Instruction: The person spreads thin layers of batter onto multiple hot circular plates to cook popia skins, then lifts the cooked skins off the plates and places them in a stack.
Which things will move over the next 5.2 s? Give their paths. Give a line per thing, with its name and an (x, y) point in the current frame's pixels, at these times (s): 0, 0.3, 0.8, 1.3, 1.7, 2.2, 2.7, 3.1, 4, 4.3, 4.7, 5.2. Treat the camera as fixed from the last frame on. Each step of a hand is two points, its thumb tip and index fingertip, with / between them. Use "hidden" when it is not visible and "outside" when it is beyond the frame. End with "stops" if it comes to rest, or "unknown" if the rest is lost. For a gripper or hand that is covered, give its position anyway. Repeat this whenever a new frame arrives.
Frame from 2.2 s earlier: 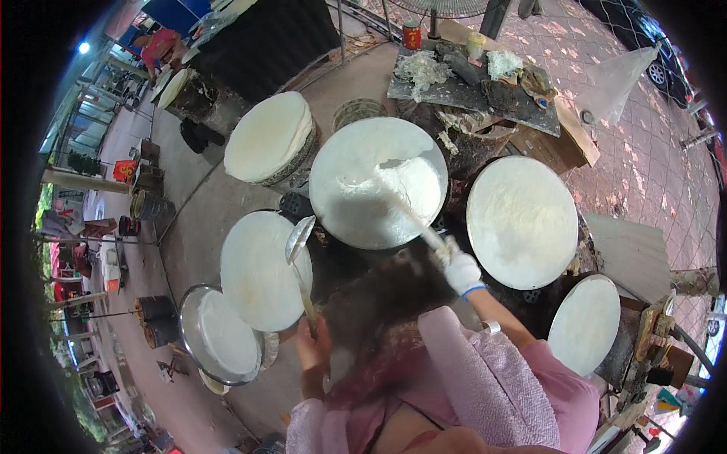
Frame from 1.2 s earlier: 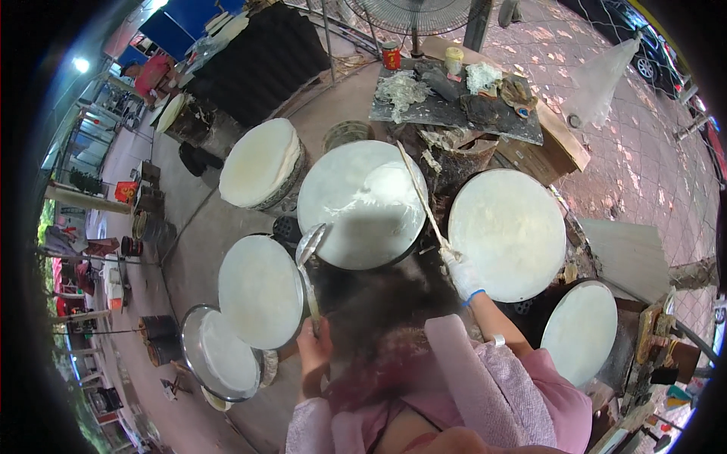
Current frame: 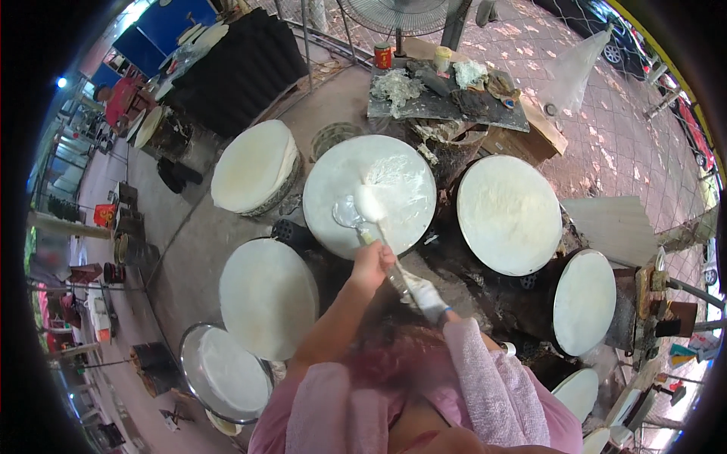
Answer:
metal ladle: (362, 232) (344, 219) (302, 275) (328, 280) (473, 359) (552, 398) (605, 386) (606, 390) (584, 433) (567, 417) (608, 385) (582, 364)
long flat wooden spreader: (384, 236) (420, 195) (413, 225) (430, 327) (538, 392) (577, 431) (617, 450) hidden (592, 434) (561, 443) (556, 424) (561, 414)
thin round popia skin: (576, 396) (576, 396) (576, 396) (576, 396) (576, 396) (562, 401) (591, 419) outside outside stops
left hand: (380, 238)/(379, 243) (330, 254)/(330, 259) (301, 302)/(312, 303) (304, 300)/(315, 307) (435, 369)/(436, 381) (532, 400)/(533, 413) (597, 386)/(591, 395) (600, 388)/(594, 396) (578, 436)/(567, 440) (554, 415)/(558, 410) (591, 395)/(593, 390) (561, 371)/(560, 368)
right hand: (409, 277)/(407, 279) (442, 247)/(439, 238) (439, 266)/(438, 255) (440, 376)/(450, 362) (497, 425)/(501, 425) (547, 433)/(546, 443) (586, 446)/(591, 445) outside outside outside (529, 430)/(526, 430) (537, 423)/(535, 422)

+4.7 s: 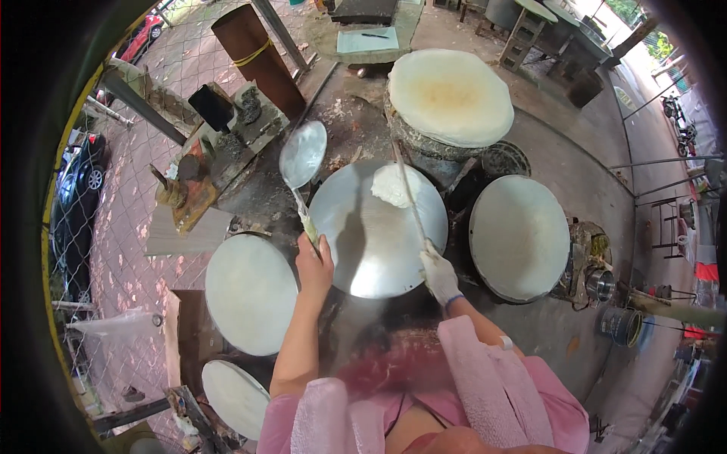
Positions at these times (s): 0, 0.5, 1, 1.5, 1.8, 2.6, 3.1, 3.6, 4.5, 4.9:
metal ladle: (302, 209) (304, 264) (297, 293) (303, 317) (313, 326) (308, 278) (365, 319) (295, 332) (319, 372) (327, 372)
long flat wooden spreader: (411, 199) (391, 215) (391, 211) (403, 198) (385, 214) (403, 218) (406, 272) (343, 255) (407, 262) (411, 244)
left hand: (327, 238)/(320, 235) (323, 305)/(322, 305) (319, 325)/(320, 328) (335, 342)/(339, 346) (345, 349)/(348, 353) (328, 307)/(323, 313) (368, 354)/(364, 353) (321, 361)/(323, 362) (353, 392)/(355, 394) (361, 390)/(364, 391)
right hand: (429, 256)/(435, 244) (412, 261)/(415, 250) (430, 244)/(428, 235) (442, 219)/(436, 214) (439, 221)/(430, 216) (450, 215)/(438, 208) (469, 266)/(457, 261) (375, 298)/(382, 299) (438, 280)/(447, 280) (446, 271)/(452, 253)

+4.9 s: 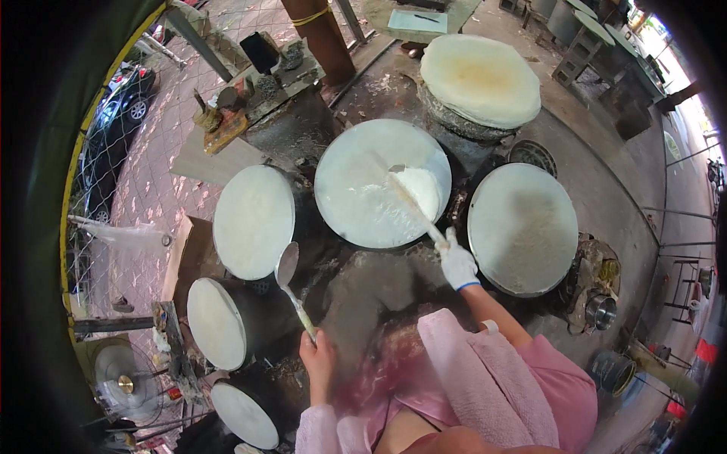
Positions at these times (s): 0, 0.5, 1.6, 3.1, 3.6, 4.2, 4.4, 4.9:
metal ladle: (295, 302) (296, 311) (386, 172) (249, 400) outside outside outside outside
long flat wooden spreader: (413, 207) (385, 133) (440, 224) (274, 274) (204, 270) (154, 319) (162, 378) outside
thin round popia skin: (216, 323) (216, 323) (216, 323) (216, 323) (219, 324) (203, 349) (200, 373) outside
left hand: (322, 331)/(324, 333) (322, 339)/(324, 342) (390, 182)/(389, 189) (268, 415)/(273, 411) outside outside outside outside
right hand: (440, 241)/(453, 227) (424, 184)/(431, 166) (444, 272)/(442, 266) (321, 308)/(320, 296) (224, 290)/(230, 279) (192, 322)/(182, 313) (188, 358)/(174, 357) outside

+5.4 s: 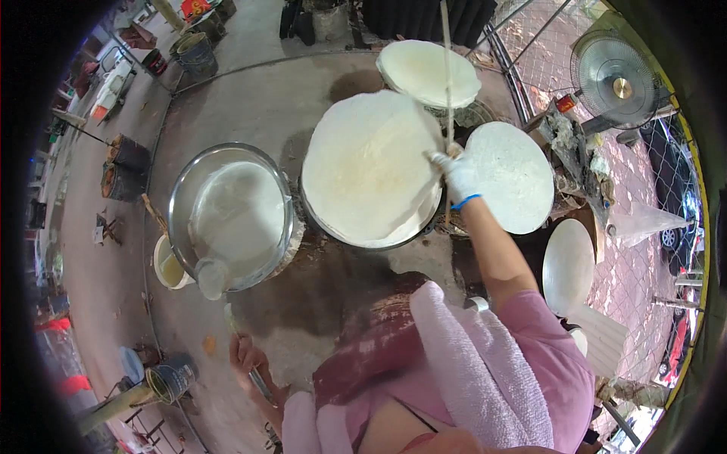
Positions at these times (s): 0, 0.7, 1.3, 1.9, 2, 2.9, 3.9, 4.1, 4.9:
metal ladle: (229, 314) (217, 246) (205, 238) (212, 249) (215, 253) (215, 253) (269, 278) (260, 290) (159, 211)
long flat wooden spreader: (449, 91) (433, 140) (461, 116) outside outside (370, 92) (301, 309) (291, 318) (384, 273)
thin round popia skin: (371, 168) (368, 180) (367, 148) (446, 71) (454, 48) (431, 74) stops
thin round popia skin: hidden hidden (366, 149) (437, 63) (448, 40) hidden hidden hidden hidden
left hand: (233, 338)/(242, 332) (211, 280)/(225, 274) (196, 267)/(209, 262) (211, 276)/(221, 270) (213, 282)/(224, 275) (219, 281)/(225, 284) (269, 285)/(274, 295) (257, 295)/(262, 302) (162, 209)/(168, 218)
right hand: (433, 153)/(438, 147) (420, 190)/(444, 180) (435, 129)/(441, 132) (464, 27)/(468, 23) (461, 8)/(460, 2) (418, 115)/(416, 99) (319, 357)/(328, 353) (314, 371)/(318, 362) (367, 346)/(383, 331)

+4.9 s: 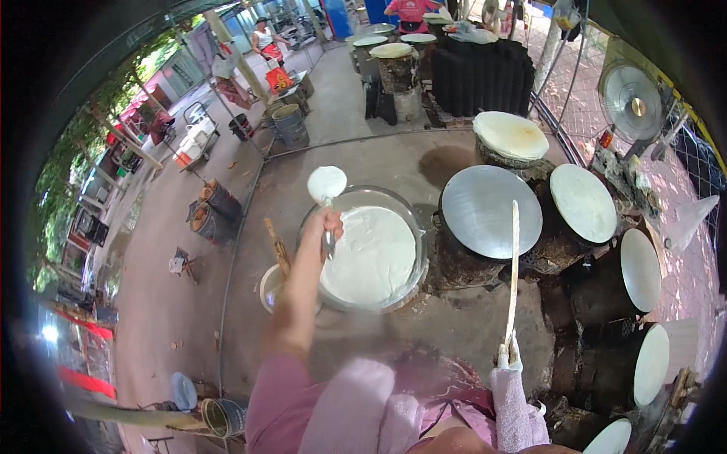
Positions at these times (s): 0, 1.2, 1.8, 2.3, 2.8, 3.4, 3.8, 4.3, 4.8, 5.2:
metal ladle: (328, 208) (494, 198) (442, 205) (409, 220) (411, 245) (422, 255) (423, 263) (416, 282) (439, 231) (468, 270)
long flat wooden spreader: (515, 278) (530, 221) (504, 212) (511, 209) (514, 200) (490, 213) (491, 220) (499, 207) (495, 206) (517, 236)
left hand: (331, 206)/(337, 215) (498, 217)/(489, 216) (443, 231)/(442, 234) (420, 247)/(421, 254) (427, 269)/(426, 276) (441, 278)/(442, 283) (444, 284)/(447, 291) (437, 303)/(437, 312) (444, 255)/(436, 259) (461, 302)/(455, 303)
right hand: (502, 348)/(514, 334) (534, 259)/(539, 252) (517, 247)/(516, 249) (534, 245)/(532, 243) (539, 227)/(534, 226) (532, 227)/(524, 225) (535, 228)/(527, 226) (531, 215)/(524, 216) (532, 211)/(524, 210) (553, 253)/(544, 254)

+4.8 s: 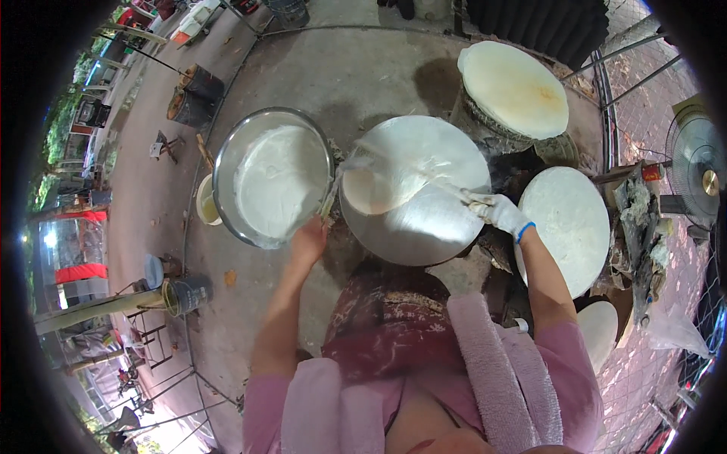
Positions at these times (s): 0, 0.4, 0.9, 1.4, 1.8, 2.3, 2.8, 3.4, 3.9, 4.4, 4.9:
metal ladle: (334, 191) (356, 246) (244, 200) (237, 237) (256, 250) (268, 245) (279, 249) (379, 176) (412, 185) (384, 184) (528, 250)
long flat wooden spreader: (429, 177) (435, 230) (372, 183) (392, 208) (395, 234) (437, 215) (444, 184) (463, 231) (415, 245) (430, 239) (445, 276)
left hand: (326, 224)/(319, 224) (329, 281)/(325, 277) (251, 240)/(252, 242) (248, 264)/(248, 270) (269, 280)/(269, 287) (278, 284)/(277, 284) (290, 287)/(289, 289) (376, 207)/(371, 216) (405, 197)/(401, 204) (370, 184)/(369, 190) (492, 242)/(495, 269)
right hand: (476, 207)/(472, 197) (464, 281)/(460, 269) (361, 231)/(368, 237) (393, 266)/(400, 274) (418, 282)/(424, 287) (453, 275)/(468, 262) (447, 255)/(461, 239) (461, 284)/(461, 275) (402, 286)/(405, 277) (425, 277)/(430, 268) (453, 326)/(458, 312)

